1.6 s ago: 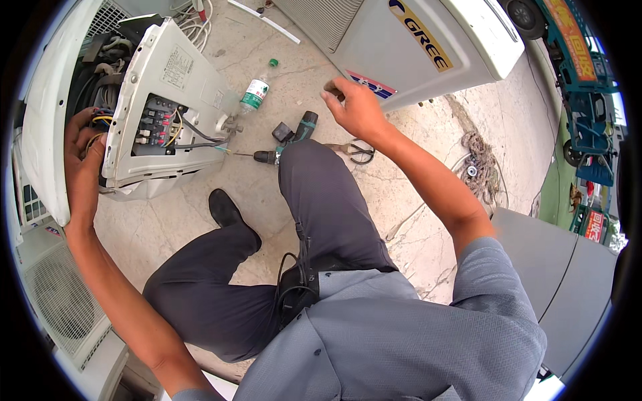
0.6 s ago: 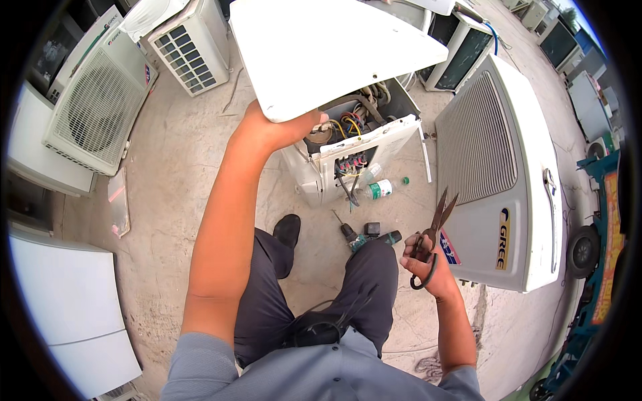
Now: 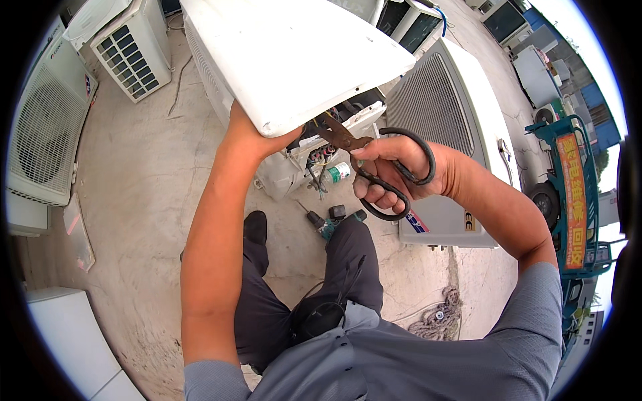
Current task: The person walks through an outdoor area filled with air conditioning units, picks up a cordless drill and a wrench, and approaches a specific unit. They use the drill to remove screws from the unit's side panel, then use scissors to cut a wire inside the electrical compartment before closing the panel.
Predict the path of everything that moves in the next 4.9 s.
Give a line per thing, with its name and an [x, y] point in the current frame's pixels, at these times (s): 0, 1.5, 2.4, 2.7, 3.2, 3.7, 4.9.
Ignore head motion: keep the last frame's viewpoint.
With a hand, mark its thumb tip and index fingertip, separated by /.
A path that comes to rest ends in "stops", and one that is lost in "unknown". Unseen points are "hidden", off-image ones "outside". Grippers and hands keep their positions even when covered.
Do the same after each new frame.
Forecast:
large rusty scissors with black handles: [361, 150] [334, 164] [339, 155] [323, 165] [345, 160] [348, 160] [358, 188]
white air conditioner top cover: [291, 55] [284, 88] [272, 85] [262, 76] [265, 87] [253, 71] [266, 54]
left hand: [302, 119]/[293, 87] [295, 115]/[293, 98] [313, 101]/[308, 89] [325, 106]/[320, 92] [326, 118]/[320, 98] [319, 99]/[306, 70] [295, 87]/[287, 72]
right hand: [356, 151]/[362, 196] [323, 156]/[321, 177] [325, 166]/[320, 184] [303, 178]/[297, 187] [329, 172]/[320, 179] [331, 170]/[315, 180] [338, 194]/[328, 206]

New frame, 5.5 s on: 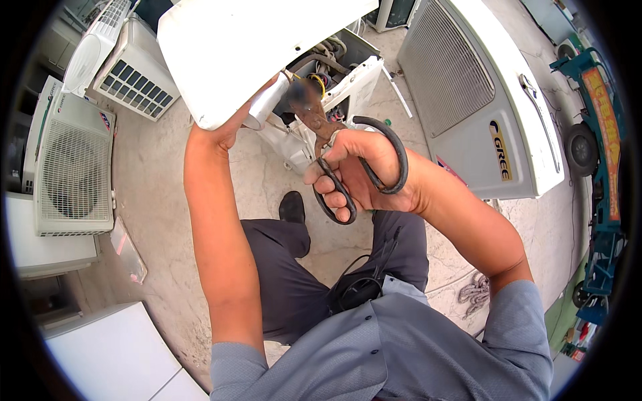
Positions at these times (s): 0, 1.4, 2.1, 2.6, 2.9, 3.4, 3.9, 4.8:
large rusty scissors with black handles: [329, 135] [322, 122] [325, 117] [375, 121] [367, 95] [550, 95] [544, 128] hidden
white air conditioner top cover: [241, 45] [232, 65] [234, 75] [229, 75] [260, 32] [253, 32] [241, 49] [212, 38]
silver cylindrical capacitor: [266, 102] [269, 104] [274, 102] [278, 100] [290, 113] [486, 82] [516, 105] [550, 137]
left hand: [276, 75]/[254, 59] [269, 86]/[258, 72] [271, 82]/[263, 67] [264, 82]/[263, 58] [305, 109]/[297, 63] [298, 68]/[294, 64] [231, 96]/[228, 90] [179, 58]/[156, 47]
right hand: [330, 154]/[311, 169] [322, 127]/[314, 146] [317, 132]/[322, 147] [356, 126]/[369, 157] [339, 90]/[322, 109] [520, 81]/[511, 89] [546, 129]/[552, 126] [433, 232]/[438, 226]

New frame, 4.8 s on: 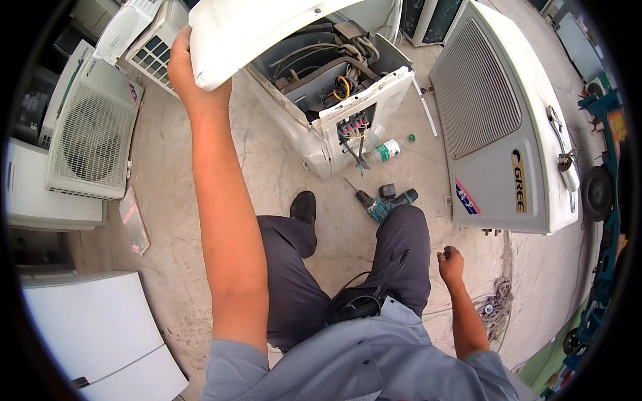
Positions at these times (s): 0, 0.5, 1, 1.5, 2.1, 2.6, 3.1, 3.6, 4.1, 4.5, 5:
white air conditioner top cover: [251, 25] [287, 22] [297, 41] [312, 49] [309, 47] [313, 41] [327, 48] [311, 42] [309, 39] [315, 37] [318, 44]
left hand: [215, 39]/[194, 25] [246, 41]/[212, 19] [270, 69]/[234, 34] [270, 85]/[258, 54] [280, 63]/[261, 64] [304, 64]/[273, 58] outside [368, 42]/[352, 20] [362, 40]/[356, 25] [372, 41]/[363, 26] [371, 46]/[363, 31]
right hand: [440, 254]/[446, 249] [357, 109]/[365, 81] [329, 116]/[334, 105] [335, 146]/[385, 94] [401, 39]/[403, 58] [396, 49]/[397, 62] [398, 48]/[396, 60] [405, 59]/[404, 65] [447, 106]/[437, 106] [461, 101]/[447, 97] [419, 84]/[408, 81]

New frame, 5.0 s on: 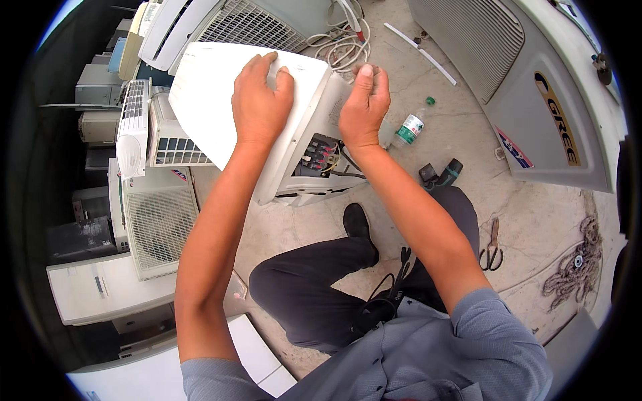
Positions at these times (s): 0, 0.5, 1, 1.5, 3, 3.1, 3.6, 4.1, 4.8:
white air conditioner top cover: [239, 110] [235, 101] [242, 104] [226, 119] [239, 117] [242, 114] [234, 119] [240, 132] [238, 135]
left hand: [284, 71]/[273, 57] [289, 79]/[276, 60] [256, 85]/[266, 68] [184, 21]/[183, 13] [240, 138]/[233, 140] [239, 135]/[216, 139] [232, 149]/[215, 149] [276, 187]/[259, 175] [310, 190]/[236, 167]
right hand: [365, 67]/[358, 68] [339, 71]/[335, 73] [360, 130]/[363, 127] [393, 148]/[390, 150] [235, 98]/[252, 99] [237, 98]/[257, 99] [241, 91]/[269, 88] [252, 75]/[279, 72] [249, 80]/[270, 78]

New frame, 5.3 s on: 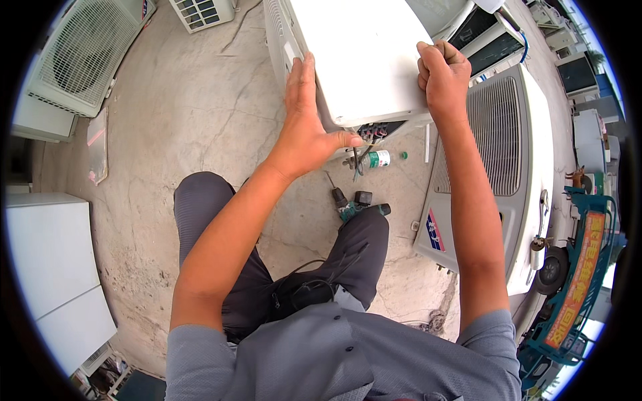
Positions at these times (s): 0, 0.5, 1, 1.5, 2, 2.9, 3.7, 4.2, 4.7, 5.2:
white air conditioner top cover: [361, 55] [351, 42] [354, 33] [360, 57] [361, 40] [368, 55] [372, 75] [369, 90] [378, 45] [379, 41]
left hand: [365, 147]/[303, 59] [361, 154]/[292, 75] [371, 148]/[294, 77] [370, 140]/[298, 75] [348, 136]/[296, 73] [346, 141]/[308, 54] [345, 130]/[331, 59] [351, 128]/[333, 61] [347, 135]/[325, 65] [348, 139]/[325, 62]
right hand: [420, 44]/[437, 67] [420, 50]/[438, 74] [421, 50]/[442, 76] [420, 47]/[435, 73] [368, 143]/[368, 139] [350, 133]/[352, 122] [359, 125]/[348, 120] [356, 122]/[347, 121] [451, 120]/[447, 116] [429, 19]/[418, 42]

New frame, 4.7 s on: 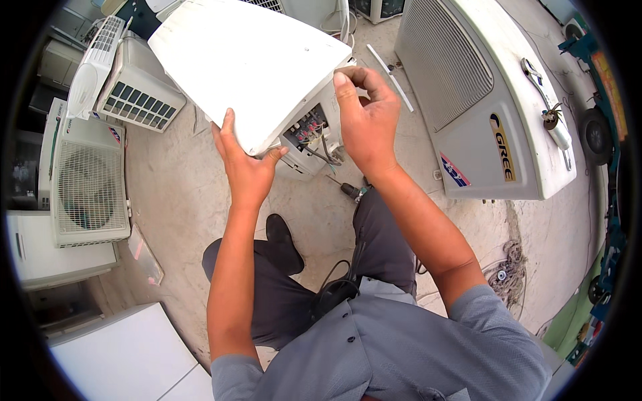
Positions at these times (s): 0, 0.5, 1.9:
left hand: [286, 147]/[229, 113] [283, 151]/[224, 113] [265, 58]/[259, 45]
right hand: [330, 79]/[334, 75] [265, 15]/[279, 36] [285, 12]/[284, 35]

